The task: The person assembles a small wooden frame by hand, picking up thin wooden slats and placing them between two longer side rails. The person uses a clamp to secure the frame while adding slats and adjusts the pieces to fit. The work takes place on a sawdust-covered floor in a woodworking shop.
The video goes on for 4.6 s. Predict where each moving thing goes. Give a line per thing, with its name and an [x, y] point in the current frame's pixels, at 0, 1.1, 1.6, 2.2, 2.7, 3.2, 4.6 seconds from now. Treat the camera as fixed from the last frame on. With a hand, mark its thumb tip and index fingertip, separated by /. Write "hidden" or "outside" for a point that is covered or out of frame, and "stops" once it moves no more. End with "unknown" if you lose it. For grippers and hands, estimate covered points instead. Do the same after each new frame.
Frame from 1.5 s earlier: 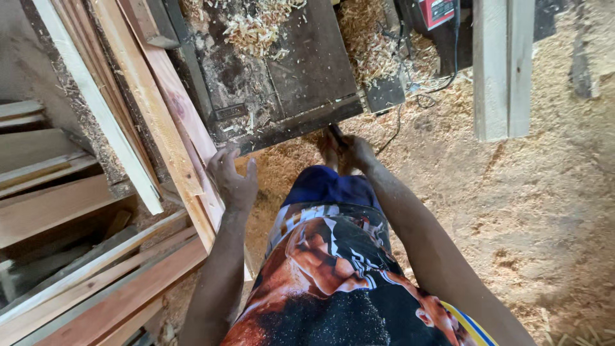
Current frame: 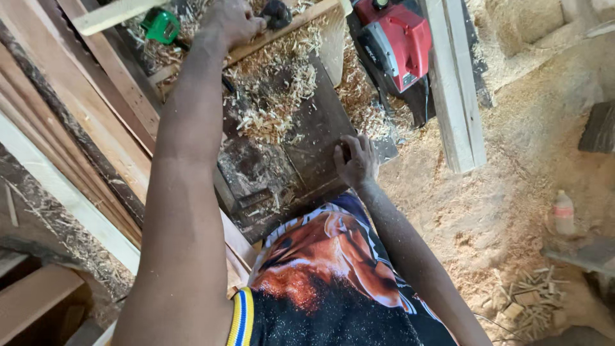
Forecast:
black adjustable wrench: [261, 17] [298, 60] outside outside outside outside outside
dark metal bolt with washer: [277, 13] [284, 18] [278, 20] [275, 17] [270, 16] [267, 23] [276, 26]
left hand: [265, 23]/[251, 31] [313, 69]/[321, 66] [153, 19]/[157, 28] outside/[168, 2] outside outside outside
right hand: [338, 148]/[343, 138] [298, 112]/[300, 95] [260, 29]/[280, 34] [268, 27]/[273, 36] [255, 37]/[255, 27] [262, 53]/[252, 43] [284, 94]/[306, 56]

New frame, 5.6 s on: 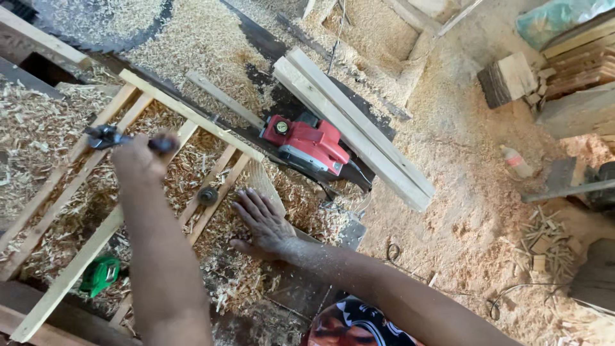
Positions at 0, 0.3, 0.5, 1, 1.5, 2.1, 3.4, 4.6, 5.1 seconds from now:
black adjustable wrench: [127, 140] [120, 98] [125, 104] [63, 101] [104, 123] [102, 131] [65, 181] [91, 280] [268, 283]
dark metal wing bolt with washer: [102, 136] [108, 123] [109, 120] [107, 136] [107, 136] [103, 131] [95, 127] stops
left hand: [140, 135]/[146, 133] [104, 72]/[122, 62] [129, 74]/[139, 66] [96, 103]/[79, 101] [113, 134]/[95, 132] [117, 136]/[89, 133] [82, 182]/[80, 196] [121, 263]/[101, 284] [275, 274]/[267, 281]
right hand: [233, 244]/[237, 202] [240, 237]/[242, 195] [244, 231]/[241, 191] [239, 239]/[243, 197] [235, 242]/[236, 201] [233, 243]/[236, 202] [239, 222]/[240, 183] [238, 222]/[237, 182] [244, 212]/[240, 181]

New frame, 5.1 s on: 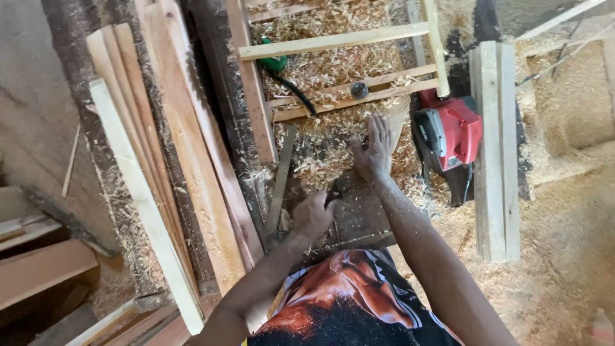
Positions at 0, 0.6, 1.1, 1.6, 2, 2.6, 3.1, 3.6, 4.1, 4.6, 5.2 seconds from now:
black adjustable wrench: [332, 197] [333, 213] stops
wooden slat frame: [334, 40] [334, 40] [312, 43] [308, 42] [311, 43] [316, 48] stops
left hand: [337, 198]/[326, 198] [273, 111]/[237, 97] [249, 122]/[230, 110] [252, 122]/[234, 105] [254, 123]/[230, 106] [333, 112]/[334, 94] [277, 3]/outside [279, 3]/outside outside outside [293, 3]/outside
right hand: [353, 139]/[373, 115] [335, 128]/[349, 100] [302, 128]/[311, 101] [301, 131]/[305, 103] [316, 126]/[328, 103] [375, 139]/[400, 116] [367, 133]/[403, 115] [363, 138]/[400, 120] stops

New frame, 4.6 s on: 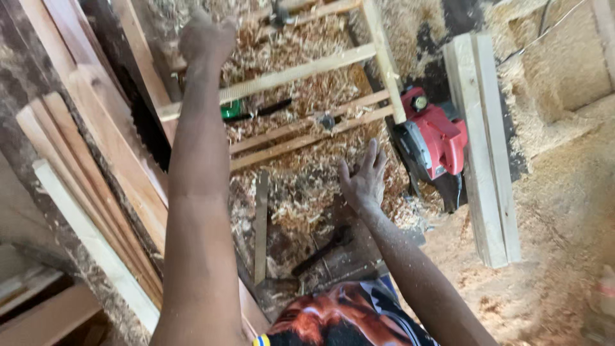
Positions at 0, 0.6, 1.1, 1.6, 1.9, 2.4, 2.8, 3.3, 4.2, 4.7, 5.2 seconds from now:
left hand: [234, 11]/[203, 5] [240, 25]/[217, 7] [238, 38]/[249, 20] [208, 36]/[235, 36] [226, 36]/[234, 38] [210, 37]/[242, 29] [215, 46]/[220, 45] [239, 50]/[244, 35] [308, 164]/[308, 134] [281, 145]/[296, 136] [282, 137]/[279, 138]

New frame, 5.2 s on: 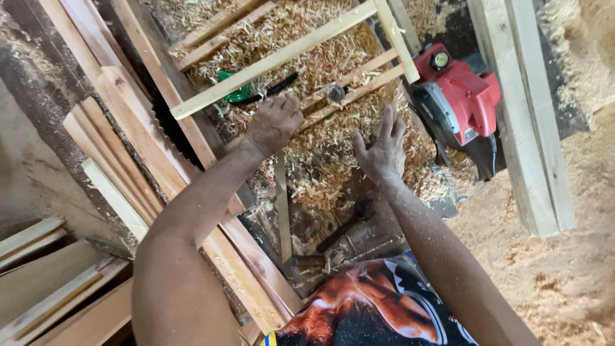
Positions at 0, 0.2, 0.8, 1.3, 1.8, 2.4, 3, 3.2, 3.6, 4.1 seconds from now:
wooden slat frame: [275, 60] [275, 60] [296, 45] [352, 12] outside [346, 11] [336, 9] [336, 9] [340, 8] [340, 14]
dark metal bolt with washer: [335, 93] [335, 93] [335, 93] [335, 93] [335, 93] [341, 85] [344, 80] [346, 77] [349, 83] hidden
left hand: [297, 111]/[295, 113] [280, 118]/[283, 116] [249, 152]/[215, 138] [281, 110]/[242, 96] [293, 78]/[242, 44] [280, 70]/[233, 38] [290, 64]/[234, 37] [290, 66]/[236, 36] [296, 67]/[241, 40] [292, 73]/[238, 45]
right hand: [355, 136]/[391, 106] [354, 135]/[391, 104] [361, 129]/[392, 100] [364, 127]/[394, 101] [365, 122]/[397, 94] [341, 93]/[341, 65] [349, 70]/[363, 86] [349, 80]/[354, 69] [349, 79]/[363, 82] [348, 83]/[357, 92]

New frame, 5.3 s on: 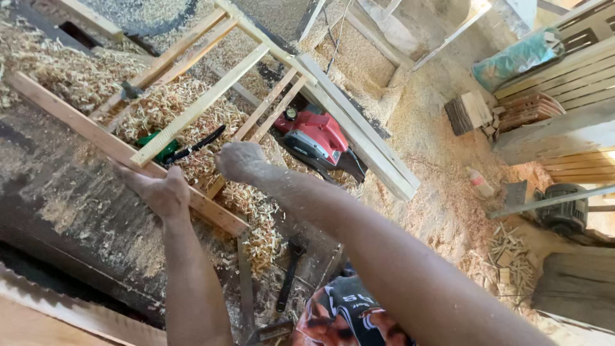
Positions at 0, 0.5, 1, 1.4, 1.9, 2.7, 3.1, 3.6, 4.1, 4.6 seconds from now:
dark metal wing bolt with washer: [130, 91] [130, 91] [130, 91] [130, 91] [126, 93] [120, 94] [124, 95] [129, 90] [118, 84] [118, 84]
left hand: [174, 166]/[108, 160] [172, 166]/[104, 161] [174, 166]/[115, 160] [132, 117]/[95, 110] [147, 92]/[120, 91] [137, 92]/[113, 102] [135, 100]/[115, 107] [146, 90]/[134, 86] [171, 122]/[134, 97] outside
right hand: [217, 158]/[231, 167] [224, 163]/[235, 169] [222, 151]/[233, 157] [225, 160]/[226, 149] [225, 170]/[232, 176] [221, 169]/[224, 178] [221, 166]/[224, 176] [223, 163]/[231, 170] [221, 137]/[232, 138] [303, 182]/[307, 184]

